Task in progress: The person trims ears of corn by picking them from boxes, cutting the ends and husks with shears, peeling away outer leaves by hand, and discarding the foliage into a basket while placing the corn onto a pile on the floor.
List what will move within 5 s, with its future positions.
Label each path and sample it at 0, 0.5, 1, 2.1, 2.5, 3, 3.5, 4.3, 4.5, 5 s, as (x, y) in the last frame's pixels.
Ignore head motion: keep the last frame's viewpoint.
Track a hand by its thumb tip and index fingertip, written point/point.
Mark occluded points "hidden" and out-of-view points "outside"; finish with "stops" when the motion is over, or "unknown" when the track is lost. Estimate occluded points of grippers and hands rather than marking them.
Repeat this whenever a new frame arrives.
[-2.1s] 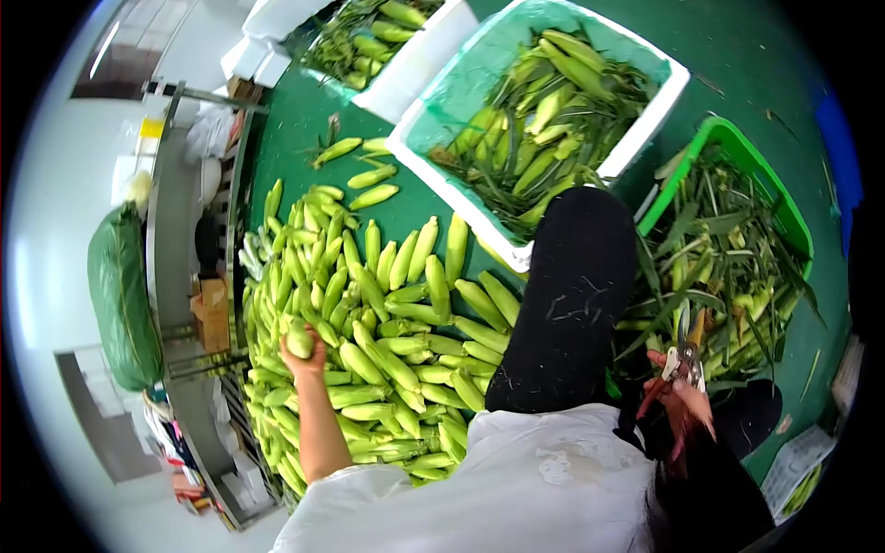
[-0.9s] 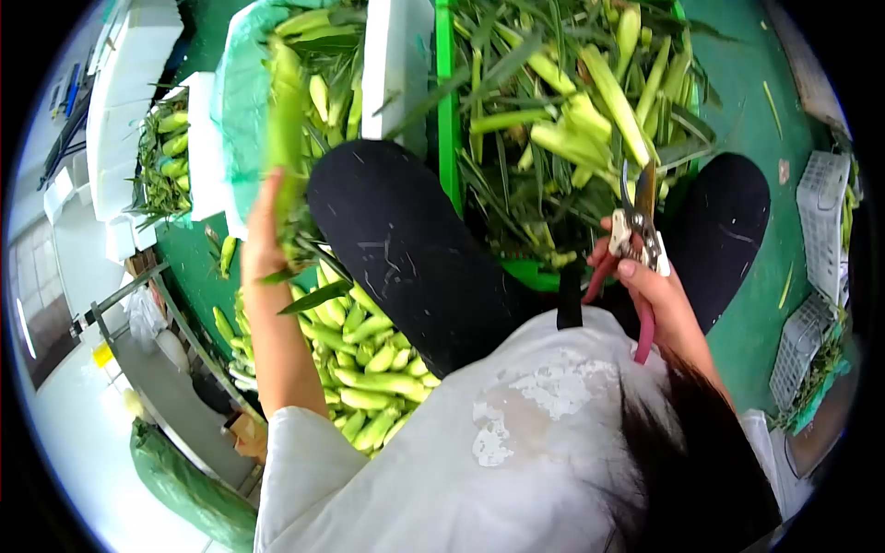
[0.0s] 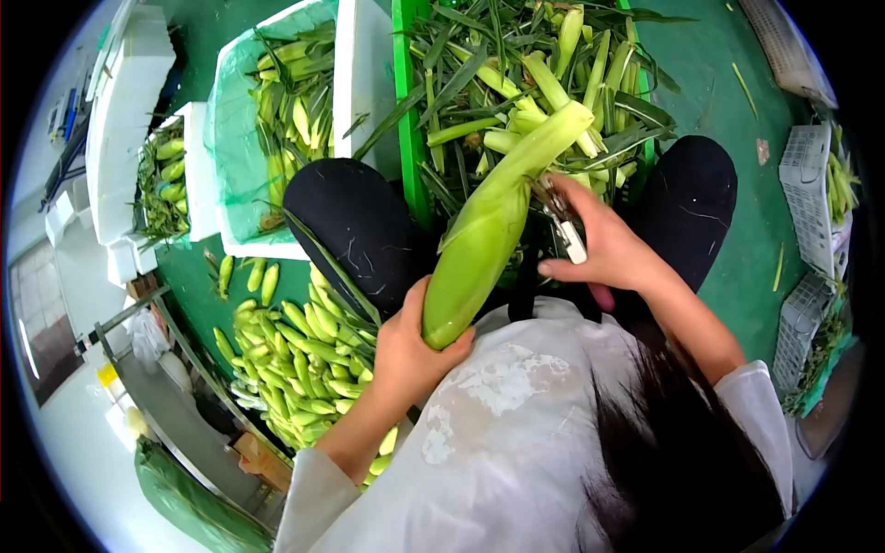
red-handled pruning shears: (564, 228) (582, 250) (595, 206) (538, 234) (556, 233) (594, 255) (583, 265) (519, 146) (503, 193) (519, 130)
green ear of corn: (484, 242) (471, 266) (479, 214) (441, 257) (451, 271) (443, 253) (464, 275) (316, 435) (283, 495) hidden
left hand: (469, 332)/(434, 276) (413, 345)/(434, 302) (430, 284)/(405, 223) (431, 225)/(464, 219) (431, 255)/(474, 245) (426, 252)/(454, 218) (445, 313)/(476, 250) (293, 436)/(306, 420) (284, 498)/(275, 480) (274, 97)/(274, 87)
right hand: (548, 267)/(552, 181) (593, 285)/(554, 274) (593, 204)/(573, 199) (520, 278)/(517, 216) (553, 285)/(519, 214) (601, 293)/(558, 263) (584, 325)/(543, 269) (504, 162)/(510, 122) (505, 210)/(496, 175) (515, 144)/(519, 109)

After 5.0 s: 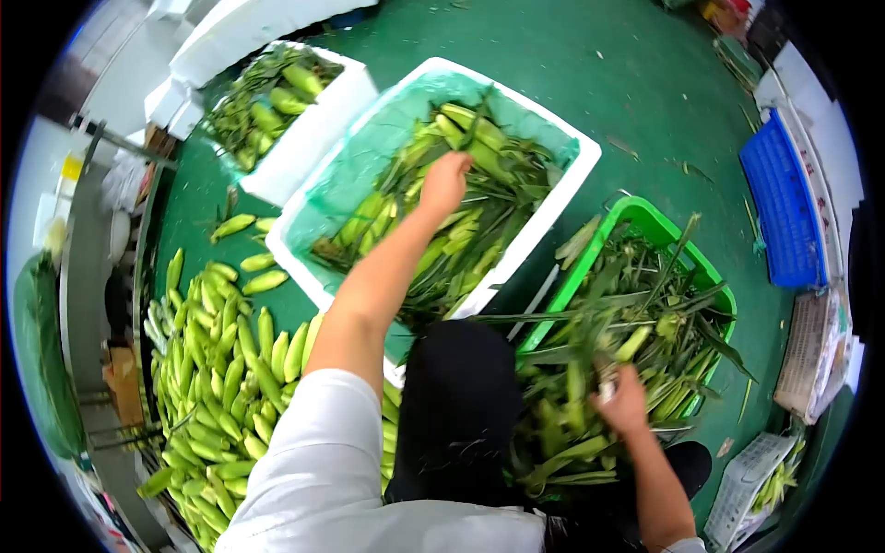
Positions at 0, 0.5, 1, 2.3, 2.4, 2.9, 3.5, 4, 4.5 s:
red-handled pruning shears: (607, 387) (553, 416) (636, 485) (629, 515) (625, 523) (651, 506) (615, 479) (615, 552) (607, 485)
green ear of corn: (484, 156) (479, 189) (434, 253) (595, 507) (593, 511) (597, 501) (626, 468) (545, 497) (558, 512)
left hand: (457, 171)/(464, 162) (454, 194)/(464, 166) (419, 246)/(445, 228) (580, 533)/(584, 481) (576, 532)/(581, 491) (577, 493)/(588, 486) (592, 470)/(606, 416) (542, 431)/(589, 450) (558, 487)/(583, 466)
right hand: (597, 395)/(619, 372) (555, 422)/(566, 401) (597, 515)/(627, 460) (607, 543)/(604, 520) (607, 550)/(602, 524) (635, 525)/(627, 503) (592, 489)/(630, 450) outside (606, 485)/(597, 472)

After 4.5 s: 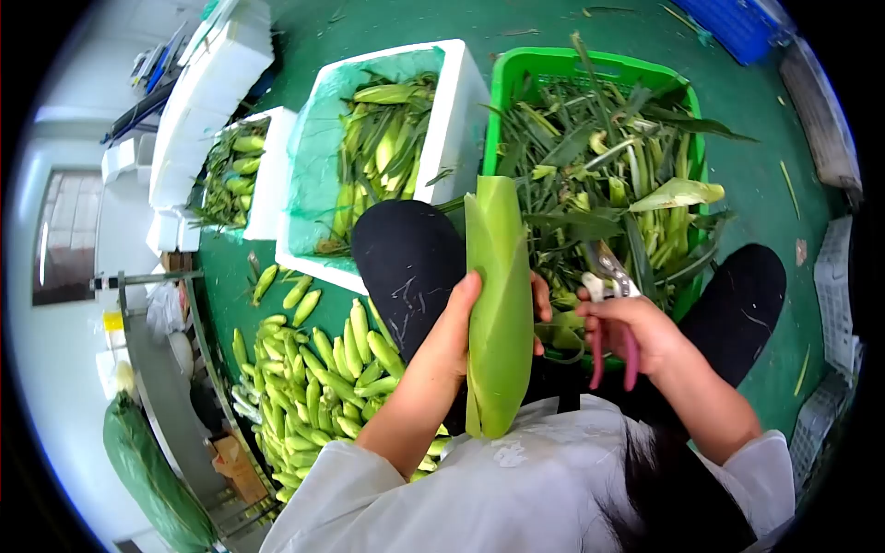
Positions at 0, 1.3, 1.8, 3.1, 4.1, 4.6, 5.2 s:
red-handled pruning shears: (610, 290) (640, 294) hidden (623, 269) (697, 257) (696, 307) (688, 293)
green ear of corn: (498, 307) (594, 250) (285, 487) hidden hidden hidden hidden
green ear of corn: hidden hidden hidden (314, 149) (601, 266) (594, 306) (639, 256)
left hand: (463, 267)/(536, 263) (586, 310)/(556, 247) (284, 479)/(295, 476) (304, 174)/(328, 201) (622, 288)/(600, 218) (587, 309)/(593, 313) (651, 289)/(625, 237)
right hand: (601, 288)/(591, 281) (602, 322)/(626, 258) (579, 356)/(562, 340) (618, 290)/(598, 292) (679, 290)/(689, 224) (697, 365)/(669, 322) (668, 328)/(657, 292)

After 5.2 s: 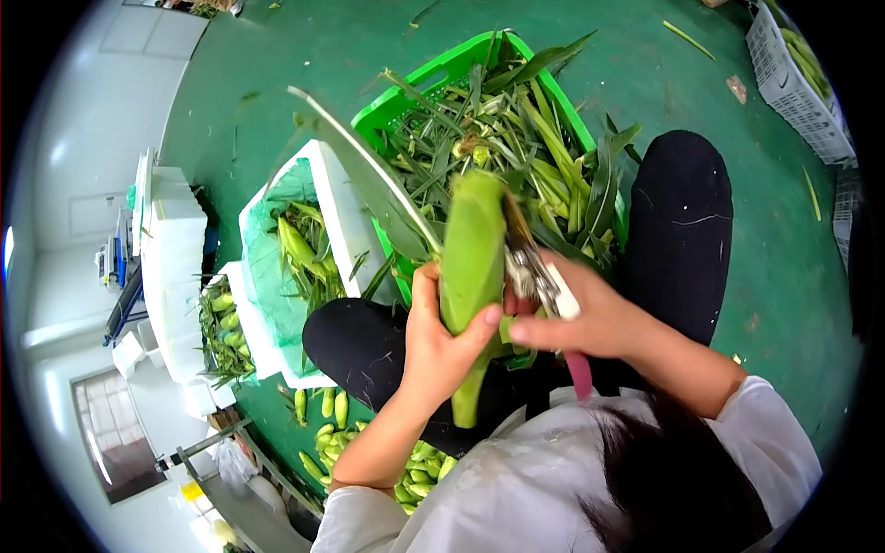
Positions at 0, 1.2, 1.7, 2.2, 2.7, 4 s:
red-handled pruning shears: (539, 281) (494, 376) (521, 268) (495, 342) (554, 313) (458, 299)
green ear of corn: (472, 276) (380, 328) (395, 367) (423, 316) (489, 266) hidden
left hand: (492, 302)/(457, 264) (313, 310)/(348, 277) (354, 351)/(396, 319) (415, 328)/(396, 299) (421, 296)/(386, 280) (262, 408)/(260, 401)
right hand: (516, 337)/(511, 296) (515, 414)/(485, 394) (506, 269)/(500, 264) (471, 394)/(469, 329) (516, 358)/(528, 292) (452, 309)/(462, 298)

